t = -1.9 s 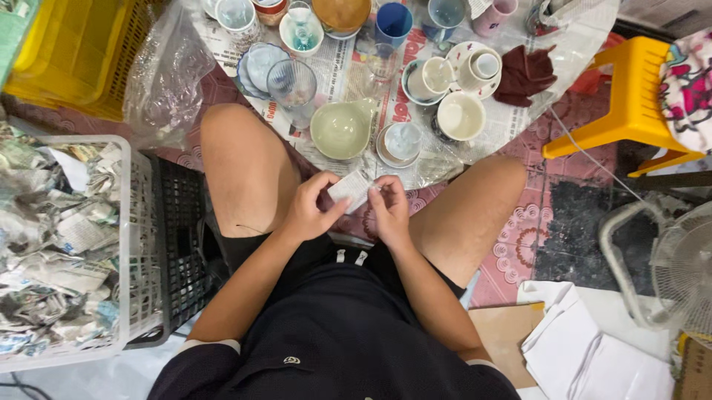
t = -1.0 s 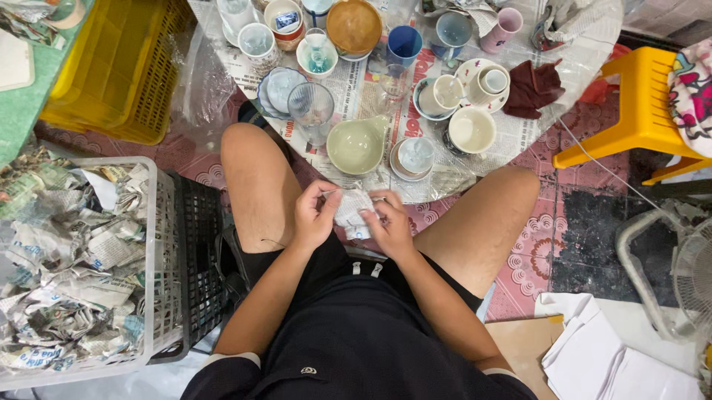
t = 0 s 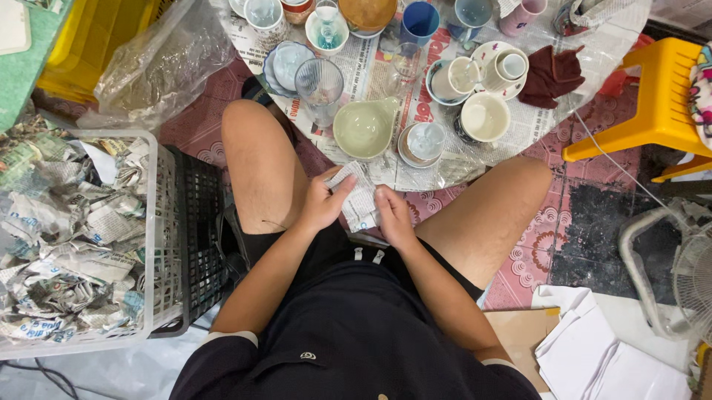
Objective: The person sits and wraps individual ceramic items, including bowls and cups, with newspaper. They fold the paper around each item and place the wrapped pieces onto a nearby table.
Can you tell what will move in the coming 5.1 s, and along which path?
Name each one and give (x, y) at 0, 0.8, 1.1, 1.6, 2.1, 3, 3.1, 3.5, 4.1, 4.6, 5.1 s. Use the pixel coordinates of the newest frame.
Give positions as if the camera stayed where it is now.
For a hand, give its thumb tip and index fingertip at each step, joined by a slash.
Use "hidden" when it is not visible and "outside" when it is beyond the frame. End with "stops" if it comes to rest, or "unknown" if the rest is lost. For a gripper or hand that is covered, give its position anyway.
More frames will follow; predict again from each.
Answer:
torn newspaper sheet with blue headline: (356, 199) (372, 186) (380, 180) (377, 181) (359, 171) (330, 181) (347, 197) (343, 185) (341, 187) (322, 227) (324, 211)
left hand: (353, 179)/(357, 177) (379, 221)/(362, 198) (370, 207)/(369, 199) (354, 189)/(352, 187) (330, 176)/(325, 162) (304, 166)/(312, 154) (329, 176)/(333, 167) (325, 173)/(329, 164) (323, 174)/(323, 163) (326, 170)/(343, 165) (232, 216)/(280, 180)
right hand: (377, 194)/(372, 202) (367, 202)/(379, 208) (384, 193)/(389, 203) (370, 202)/(374, 182) (376, 193)/(377, 185) (364, 215)/(388, 178) (359, 228)/(379, 182) (371, 199)/(381, 179) (361, 219)/(378, 209) (347, 218)/(373, 192) (350, 201)/(352, 193)

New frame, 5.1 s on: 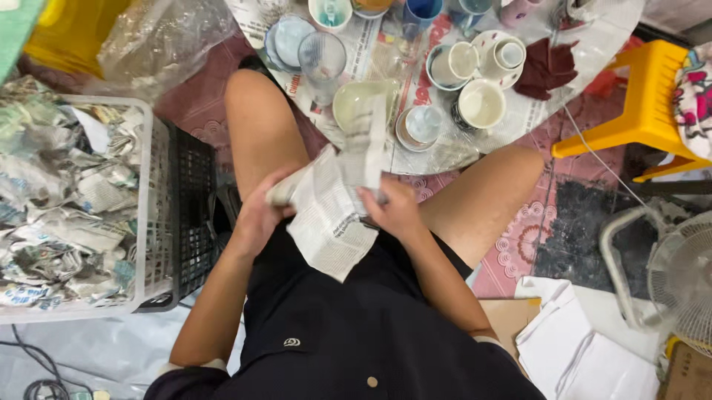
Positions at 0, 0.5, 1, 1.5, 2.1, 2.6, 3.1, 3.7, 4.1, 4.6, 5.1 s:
torn newspaper sheet with blue headline: (336, 200) (276, 195) (281, 191) (281, 192) (290, 189) (307, 206) (310, 198) (310, 196) (305, 192) (302, 194) (287, 211)
small brown cup with white interior: (419, 128) (419, 128) (419, 128) (419, 128) (419, 128) (419, 128) (419, 128) (419, 128) (419, 128) (415, 138) (302, 180)
small clear glass: (424, 122) (424, 122) (424, 122) (424, 122) (424, 122) (424, 122) (424, 122) (425, 107) (412, 94) stops
left hand: (249, 197)/(295, 165) (226, 172)/(194, 140) (241, 190)/(218, 123) (292, 205)/(291, 169) (305, 210)/(296, 172) (322, 222)/(321, 185) (329, 215)/(324, 179) (328, 215)/(320, 180) (325, 211)/(315, 176) (323, 209)/(318, 181) (252, 194)/(256, 186)
right hand: (361, 191)/(363, 184) (309, 191)/(304, 184) (328, 194)/(323, 188) (314, 203)/(312, 196) (327, 220)/(323, 208) (404, 178)/(410, 156) (433, 130)/(440, 111) (420, 110)/(428, 93) (411, 128)/(425, 92) (411, 152)/(417, 142) (307, 207)/(299, 198)

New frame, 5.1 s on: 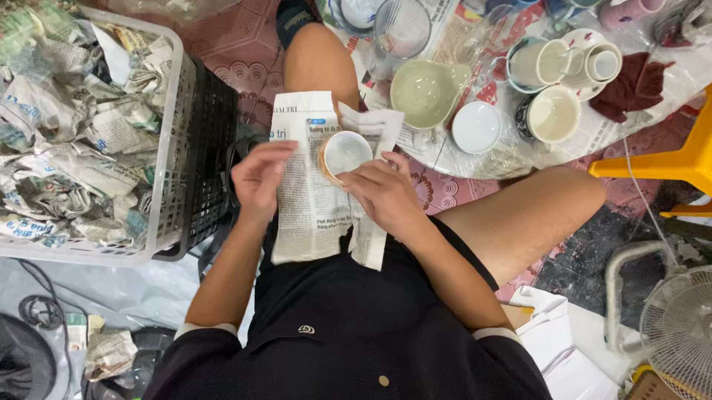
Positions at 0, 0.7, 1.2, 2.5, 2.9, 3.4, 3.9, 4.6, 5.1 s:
torn newspaper sheet with blue headline: (323, 189) (319, 203) (323, 204) (323, 216) (303, 210) (304, 214) (304, 194) (306, 171) (306, 168)
small brown cup with white interior: (346, 157) (332, 179) (314, 188) hidden hidden hidden hidden hidden hidden
left hand: (286, 162)/(291, 153) (295, 204)/(297, 191) (305, 180)/(300, 177) (316, 172)/(315, 163) (319, 185)/(315, 161) (252, 183)/(255, 159) (283, 219)/(279, 214) (304, 208)/(307, 200) (302, 203)/(302, 193)
right hand: (347, 189)/(341, 179) (332, 212)/(313, 203) (359, 155)/(362, 131) (364, 200)/(360, 196) (338, 219)/(329, 192) (343, 236)/(315, 191) (315, 210)/(311, 190) (311, 184)/(313, 173) (317, 205)/(306, 181)

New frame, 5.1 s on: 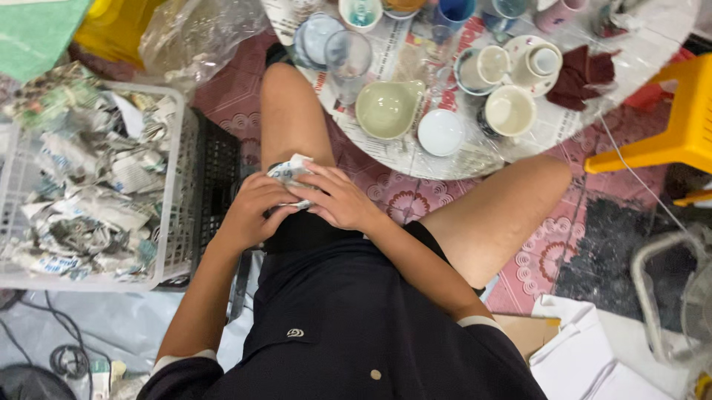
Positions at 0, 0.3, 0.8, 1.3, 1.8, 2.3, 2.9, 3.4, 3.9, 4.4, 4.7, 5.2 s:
torn newspaper sheet with blue headline: (291, 178) (287, 180) (323, 178) (465, 36) outside outside outside stops
left hand: (293, 211)/(292, 201) (292, 212)/(288, 202) (318, 203)/(306, 166) (452, 60)/(456, 1) outside outside outside outside (237, 104)/(220, 68) (225, 196)/(216, 183) (216, 190)/(207, 180) (160, 159)/(155, 155)
right hand: (308, 213)/(295, 190) (305, 215)/(293, 197) (336, 211)/(341, 193) (470, 85)/(479, 64) outside outside outside outside (243, 88)/(225, 55) (250, 189)/(237, 170) (251, 193)/(239, 171) (241, 199)/(228, 178)

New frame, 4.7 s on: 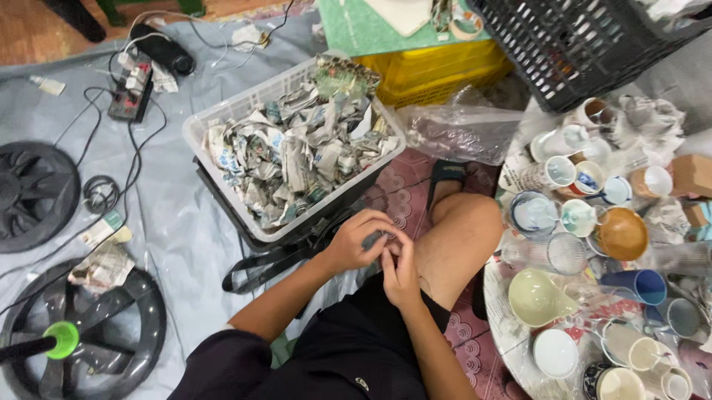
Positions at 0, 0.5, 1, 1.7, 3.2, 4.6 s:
newspaper sheet with colour photo: hidden hidden (337, 141) (459, 273) (477, 318) (494, 340)
left hand: (384, 238)/(390, 229) (357, 168)/(356, 162) (353, 159)/(341, 152) (465, 280)/(473, 263) (498, 291)/(496, 289) (500, 316)/(508, 309)
right hand: (384, 252)/(394, 229) (377, 250)/(385, 228) (373, 246)/(383, 224) (458, 292)/(457, 284) (497, 335)/(527, 328) (512, 347)/(513, 341)

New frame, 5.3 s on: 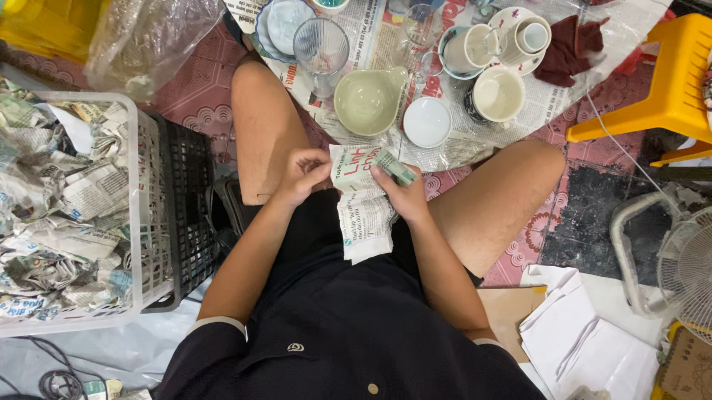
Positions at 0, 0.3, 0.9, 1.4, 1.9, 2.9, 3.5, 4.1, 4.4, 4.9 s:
newspaper sheet with colour photo: (365, 200) (363, 207) (366, 206) (364, 208) (361, 184) (267, 199) (274, 184) stops
small white saucer: (427, 122) (427, 122) (427, 122) (427, 122) (427, 122) (427, 122) (427, 122) (422, 116) (422, 128) (368, 154)
left hand: (331, 166)/(334, 169) (332, 185)/(337, 181) (338, 196)/(337, 180) (335, 181)/(330, 177) (354, 189)/(350, 185) (198, 189)/(168, 164) (322, 200)/(316, 162) (325, 195)/(325, 169) (323, 198)/(323, 174) (320, 197)/(320, 188)
right hand: (375, 171)/(376, 171) (369, 172)/(372, 159) (374, 169)/(378, 172) (374, 172)/(379, 175) (361, 202)/(374, 168) (336, 152)/(358, 121) (405, 145)/(422, 126) (416, 141)/(423, 137) (430, 135)/(436, 136) (377, 165)/(385, 163)

